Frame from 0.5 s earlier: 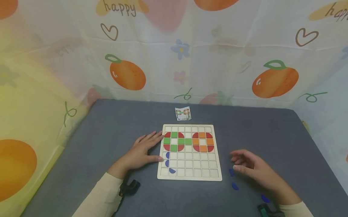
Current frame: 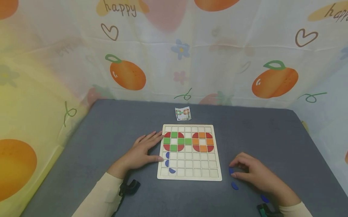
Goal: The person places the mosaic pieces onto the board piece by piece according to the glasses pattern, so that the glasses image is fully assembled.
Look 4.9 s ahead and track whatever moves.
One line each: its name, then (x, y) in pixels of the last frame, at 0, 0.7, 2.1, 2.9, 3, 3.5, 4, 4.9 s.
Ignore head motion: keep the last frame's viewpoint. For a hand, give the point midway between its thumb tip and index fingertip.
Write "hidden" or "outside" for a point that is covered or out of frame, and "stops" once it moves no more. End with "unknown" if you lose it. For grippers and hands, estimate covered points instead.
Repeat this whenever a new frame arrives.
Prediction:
blue semicircle mosaic piece: (232, 172) (229, 167) (211, 157) stops
right hand: (226, 171) (223, 168) (210, 157) (209, 158) (209, 158) (209, 158) (208, 157) (225, 164)

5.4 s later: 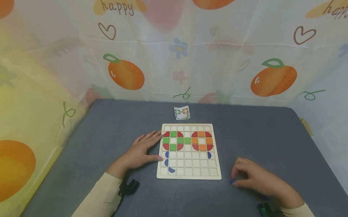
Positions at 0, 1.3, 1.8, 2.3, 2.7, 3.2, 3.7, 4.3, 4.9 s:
blue semicircle mosaic piece: (232, 181) (229, 168) (223, 163) (212, 162) stops
blue semicircle mosaic piece: (265, 196) (265, 196) (265, 196) (265, 196) (265, 196) (265, 196) (265, 196) (265, 196) (260, 187)
right hand: (228, 181) (223, 169) (217, 165) (208, 164) (209, 165) (212, 160) (237, 154) (254, 179) (257, 187)

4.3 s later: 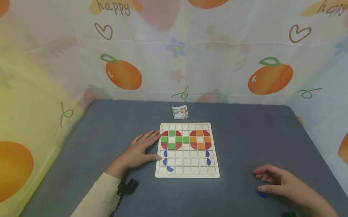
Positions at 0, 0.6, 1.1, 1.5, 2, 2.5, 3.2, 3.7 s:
blue semicircle mosaic piece: (263, 194) (257, 184) (250, 173) (241, 169) (224, 160) (204, 169) stops
right hand: (252, 177) (255, 184) (244, 175) (236, 170) (218, 162) (200, 171) (200, 171) (202, 159)

